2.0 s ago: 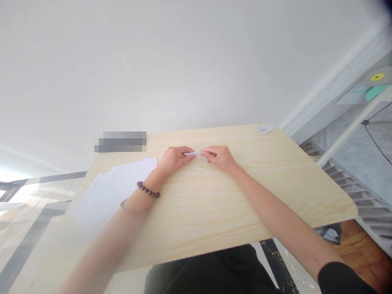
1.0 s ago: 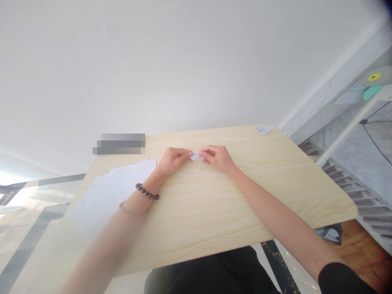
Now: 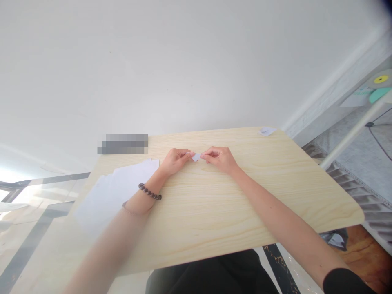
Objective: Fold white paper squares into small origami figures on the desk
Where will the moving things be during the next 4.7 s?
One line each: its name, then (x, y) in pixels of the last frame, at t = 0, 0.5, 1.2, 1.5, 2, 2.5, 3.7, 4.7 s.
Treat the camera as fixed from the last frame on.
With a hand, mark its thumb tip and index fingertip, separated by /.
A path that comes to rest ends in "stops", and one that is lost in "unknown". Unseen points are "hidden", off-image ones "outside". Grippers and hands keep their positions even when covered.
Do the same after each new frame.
left hand: (195, 153)/(196, 160) (195, 149)/(197, 152) (196, 153)/(197, 151) (198, 155)/(198, 151) (193, 156)/(194, 155) (193, 157)/(196, 156) (199, 155)/(199, 152) (197, 152)/(199, 152)

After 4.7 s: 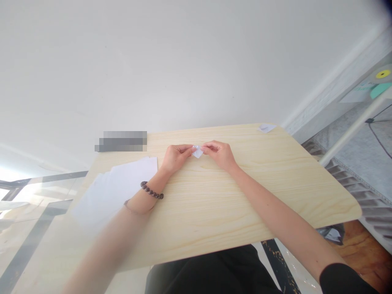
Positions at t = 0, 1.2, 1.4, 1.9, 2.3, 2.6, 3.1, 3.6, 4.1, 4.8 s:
left hand: (196, 149)/(198, 149) (200, 155)/(198, 154) (200, 156)/(197, 154) (201, 157)/(196, 159) (196, 148)/(198, 153) (195, 148)/(195, 150) stops
right hand: (203, 149)/(201, 149) (202, 151)/(201, 152) (203, 151)/(202, 151) (203, 151)/(202, 153) (201, 154)/(200, 151) (199, 157)/(200, 155) (200, 156)/(200, 157) (200, 155)/(201, 151) (200, 158)/(201, 154) (199, 158)/(200, 154)

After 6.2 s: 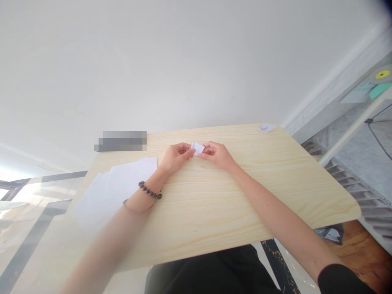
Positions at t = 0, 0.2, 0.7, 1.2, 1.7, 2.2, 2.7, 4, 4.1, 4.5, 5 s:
small white folded origami paper: (198, 149) (198, 150) (198, 151) (198, 153) (198, 151) (198, 157) (198, 158) (196, 148) (196, 148) (196, 152) (195, 153)
left hand: (196, 151)/(195, 151) (195, 151)/(195, 152) (195, 149)/(197, 149) (198, 155)/(197, 156) (199, 158)/(196, 158) (198, 152)/(198, 153) (198, 152)/(197, 153) (194, 154)/(193, 150) stops
right hand: (200, 157)/(200, 151) (199, 157)/(200, 152) (200, 155)/(200, 151) (203, 149)/(202, 152) (204, 148)/(202, 151) (202, 152)/(201, 151) (201, 152)/(201, 154) (207, 146)/(205, 147) (206, 147)/(204, 146) (201, 156)/(197, 150) (200, 157)/(195, 153)

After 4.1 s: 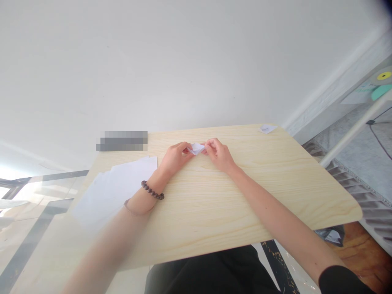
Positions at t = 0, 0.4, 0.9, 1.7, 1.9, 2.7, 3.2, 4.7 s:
small white folded origami paper: (197, 149) (197, 152) (196, 153) (195, 157) (196, 158) (195, 156) (195, 156) (197, 151)
left hand: (194, 154)/(193, 151) (196, 157)/(196, 153) (194, 157)/(197, 151) (192, 157)/(192, 159) (193, 157)/(192, 159) (194, 156)/(192, 159) (195, 156)/(195, 157) (196, 158)/(195, 151)
right hand: (207, 147)/(205, 147) (201, 156)/(198, 150) (201, 157)/(196, 154) (200, 160)/(195, 158) (201, 159)/(196, 158) (200, 158)/(197, 156) (200, 159)/(197, 156) (207, 150)/(205, 150)

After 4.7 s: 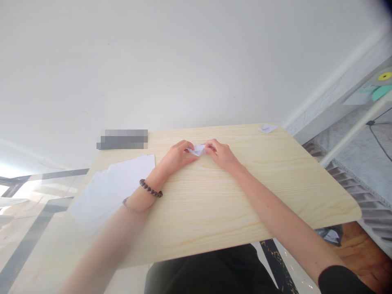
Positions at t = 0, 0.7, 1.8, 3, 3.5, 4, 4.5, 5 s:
left hand: (196, 157)/(195, 150) (195, 157)/(193, 158) (195, 157)/(192, 158) (197, 153)/(190, 154) (197, 159)/(191, 157) (197, 157)/(190, 156) (196, 154)/(195, 151) (197, 154)/(196, 153)
right hand: (207, 150)/(205, 149) (204, 157)/(200, 152) (203, 159)/(200, 155) (205, 152)/(202, 152) (203, 159)/(203, 156) (203, 157)/(204, 156) (206, 158)/(204, 157) (207, 150)/(206, 156)

